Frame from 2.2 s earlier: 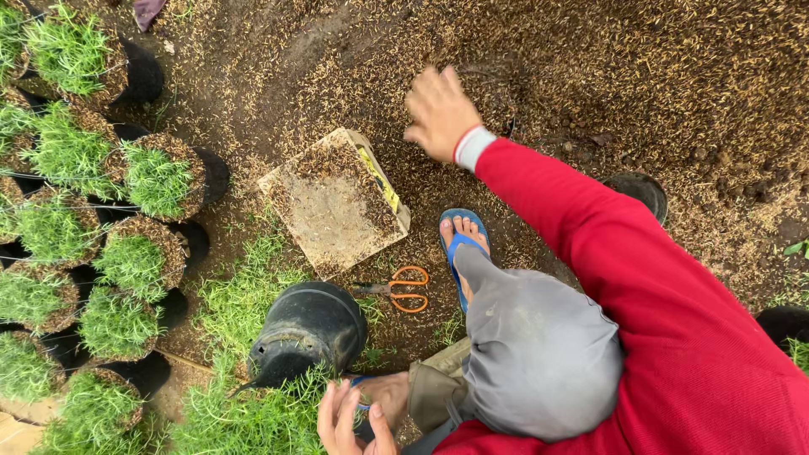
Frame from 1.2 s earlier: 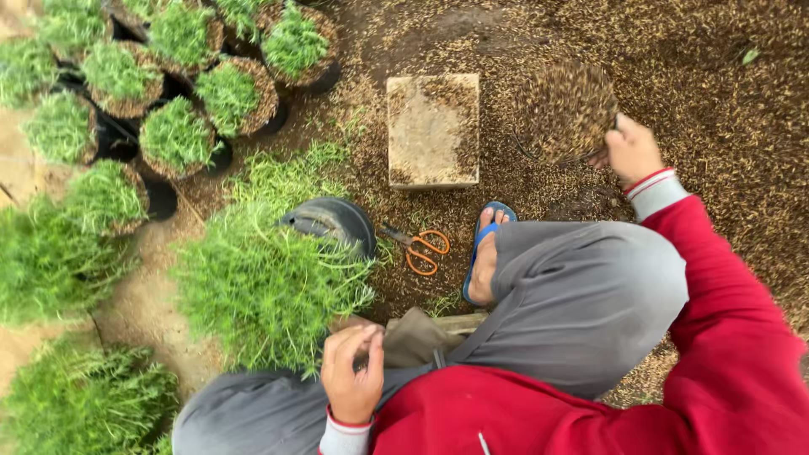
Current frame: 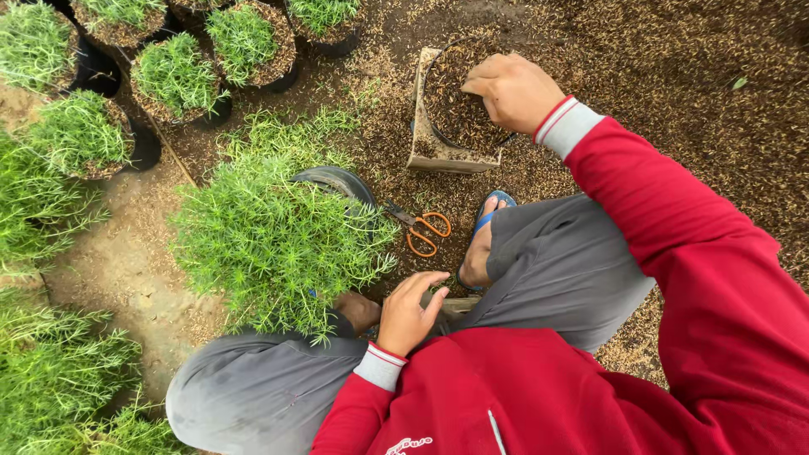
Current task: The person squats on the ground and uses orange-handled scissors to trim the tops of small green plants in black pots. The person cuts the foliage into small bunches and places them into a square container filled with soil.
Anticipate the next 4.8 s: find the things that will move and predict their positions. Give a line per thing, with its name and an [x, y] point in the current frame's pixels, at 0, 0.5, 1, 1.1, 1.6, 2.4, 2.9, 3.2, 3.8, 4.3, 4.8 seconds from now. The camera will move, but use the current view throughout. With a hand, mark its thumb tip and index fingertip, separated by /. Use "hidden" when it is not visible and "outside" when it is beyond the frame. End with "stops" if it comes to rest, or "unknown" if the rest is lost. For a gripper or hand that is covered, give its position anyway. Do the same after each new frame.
orange-handled scissors: [421, 229] [421, 229] [421, 229] [421, 229] [421, 229] [421, 229] [421, 229] [421, 229] [413, 209] [421, 205] [438, 201]
left hand: [445, 291]/[444, 275] [443, 290]/[441, 273] [443, 289]/[441, 272] [443, 288]/[441, 272] [444, 289]/[442, 271] [437, 288]/[435, 272] [419, 280]/[415, 274] [392, 275]/[390, 264] [360, 269]/[385, 221] [299, 240]/[291, 224] [386, 283]/[380, 276]
right hand: [486, 92]/[464, 85] [483, 96]/[463, 86] [472, 107]/[472, 97] [470, 106]/[473, 97] [460, 105]/[475, 105] [446, 94]/[471, 102] [444, 231]/[435, 223] [426, 234]/[423, 214] [426, 223]/[425, 195] [422, 211]/[421, 194] [375, 233]/[360, 194]

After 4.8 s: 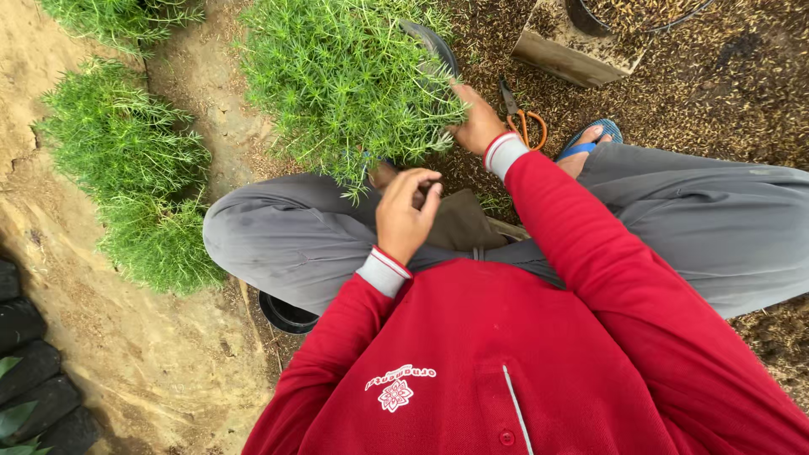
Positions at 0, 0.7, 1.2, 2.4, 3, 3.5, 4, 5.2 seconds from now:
left hand: [438, 186]/[435, 175] [435, 87]/[438, 59] [441, 85]/[443, 62] [413, 168]/[415, 164] [434, 169]/[434, 169] [425, 139]/[437, 139] [435, 150]/[442, 161] [434, 182]/[409, 140]
right hand: [445, 127]/[447, 74] [436, 138]/[447, 93] [436, 131]/[446, 97] [450, 140]/[443, 124] [410, 157]/[432, 116] [426, 169]/[424, 147] [456, 129]/[451, 127] [454, 160]/[436, 151]

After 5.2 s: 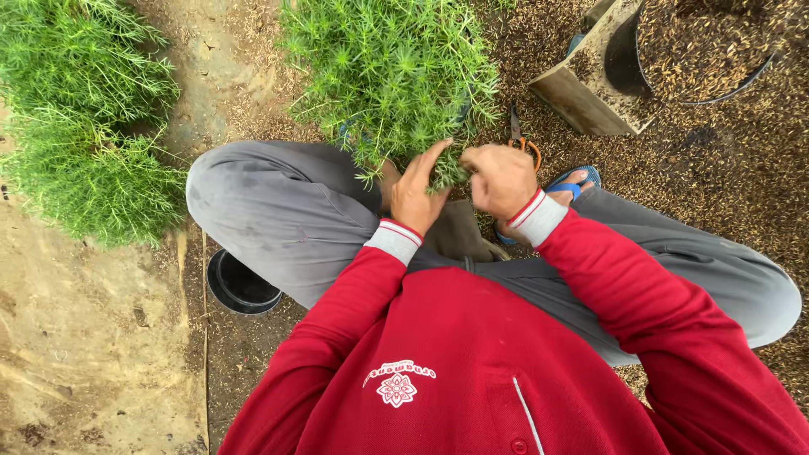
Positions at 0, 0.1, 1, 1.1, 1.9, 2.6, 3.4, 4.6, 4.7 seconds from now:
orange-handled scissors: [520, 142] [520, 142] [517, 143] [516, 143] [544, 141] [524, 143] [533, 175] [591, 161] [591, 161]
bunch of green cuttings: [446, 169] [447, 167] [450, 159] [458, 154] [449, 153] [452, 162] [495, 194] [503, 172] [494, 173]
left hand: [451, 187]/[446, 138] [452, 186]/[446, 140] [436, 150]/[428, 148] [442, 132]/[449, 123] [463, 144]/[465, 153] [473, 157]/[477, 169] [499, 202]/[489, 179] [547, 201]/[537, 149] [538, 184]/[532, 152]
right hand: [480, 170]/[469, 157] [497, 148]/[491, 142] [507, 165]/[534, 148] [510, 165]/[533, 148] [558, 151]/[545, 124] [508, 161]/[527, 139] [534, 180]/[546, 166] [536, 187]/[530, 176] [528, 191]/[521, 180]

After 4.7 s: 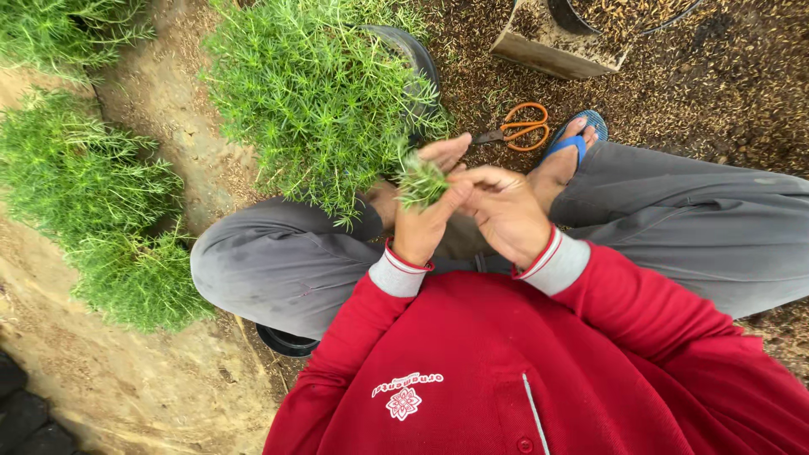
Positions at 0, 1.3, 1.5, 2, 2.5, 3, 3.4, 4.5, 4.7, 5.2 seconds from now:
orange-handled scissors: [516, 129] [516, 129] [526, 142] [517, 145] [504, 147] [493, 150] [434, 160] [410, 151] [417, 142] [446, 231]
bushy green potted plant: [319, 104] [319, 104] [319, 104] [319, 104] [319, 104] [319, 104] [319, 104] [363, 20] [333, 43] [316, 39]
bunch of green cuttings: [422, 182] [356, 37] [345, 39] [370, 34] [402, 36] outside [111, 127] [252, 158] [264, 160] [331, 118]
left hand: [462, 183]/[451, 151] [384, 52]/[364, 41] [369, 42]/[325, 59] [397, 49]/[362, 50] [419, 65]/[384, 38] [342, 10]/outside [115, 122]/[133, 109] unknown
right hand: [465, 187]/[455, 178] [495, 125]/[491, 114] [525, 145]/[527, 136] [507, 158]/[526, 145] [460, 157]/[491, 114] [490, 147]/[513, 125] [440, 161]/[463, 135] [441, 75]/[432, 63] [439, 66]/[428, 56] [480, 193]/[484, 195]

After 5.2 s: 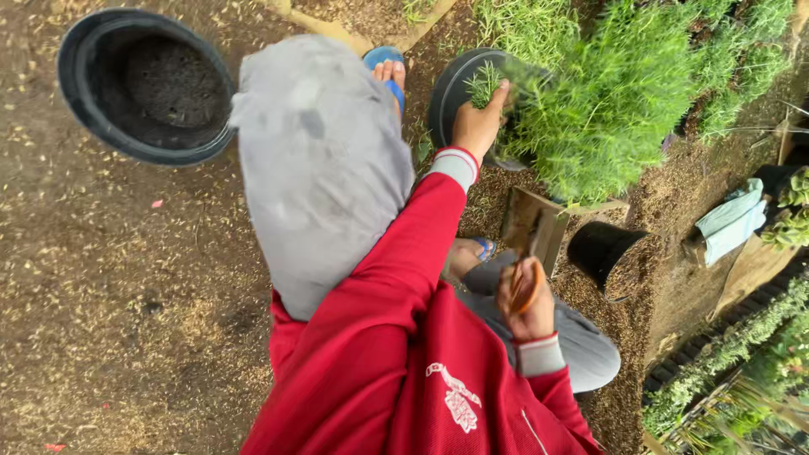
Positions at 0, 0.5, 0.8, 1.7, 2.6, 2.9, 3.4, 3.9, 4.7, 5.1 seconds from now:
orange-handled scissors: [526, 270] [531, 271] [535, 249] [530, 283] [532, 272] [520, 287] [509, 224] [535, 243] [546, 233] [561, 236]
bushy green potted plant: [607, 101] [640, 125] stops
bunch of green cuttings: [484, 86] [521, 106] [506, 100] [471, 135] [517, 97] [478, 105] [441, 121] [463, 138] [482, 128] [494, 136]
left hand: [504, 88]/[500, 103] [547, 119]/[549, 108] [535, 109]/[534, 104] [500, 146]/[493, 149] [547, 120]/[531, 104] [513, 110]/[507, 95] [466, 120]/[444, 93] [493, 159]/[488, 138] [514, 142]/[492, 137] [520, 155]/[503, 147]
right hand: [532, 265]/[524, 265] [534, 268]/[527, 273] [542, 241]/[529, 248] [544, 279]/[518, 286] [542, 273]/[517, 274] [523, 290]/[510, 283] [505, 228]/[502, 223] [531, 237]/[522, 237] [544, 231]/[532, 233] [563, 236]/[546, 235]

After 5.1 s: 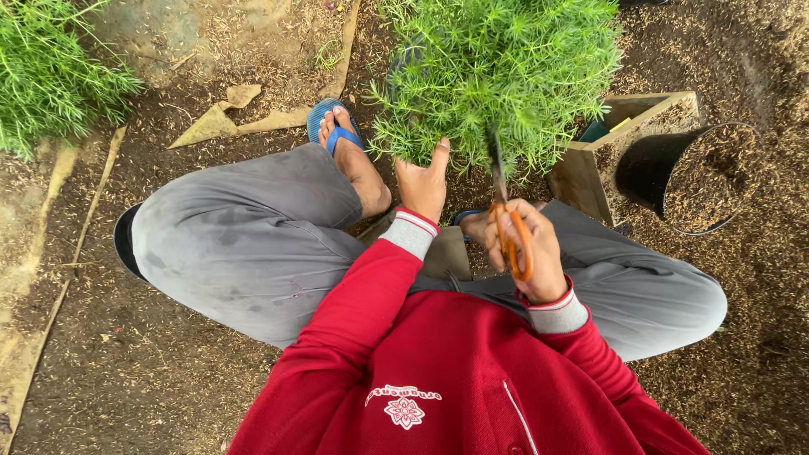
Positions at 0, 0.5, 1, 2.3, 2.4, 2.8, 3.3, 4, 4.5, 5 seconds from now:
orange-handled scissors: [504, 214] [496, 195] [511, 203] [500, 180] [502, 193] [498, 221] [488, 196] [482, 217] [466, 195] [463, 184]
bunch of green cuttings: [411, 133] [421, 126] [409, 111] [397, 111] [399, 111] [409, 115] [409, 120] [396, 98] stops
left hand: [444, 140]/[433, 136] [468, 148]/[437, 143] [459, 126]/[428, 120] [425, 110]/[412, 125] [430, 111]/[424, 127] [450, 121]/[430, 134] [444, 126]/[431, 126] [416, 112]/[420, 105] [415, 103]/[416, 109] [416, 101]/[421, 108]
right hand: [510, 211]/[496, 214] [498, 192]/[488, 202] [513, 201]/[501, 211] [501, 183]/[487, 193] [507, 195]/[491, 204] [503, 222]/[489, 229] [494, 198]/[480, 212] [489, 213]/[471, 229] [473, 187]/[453, 205] [463, 181]/[451, 197]

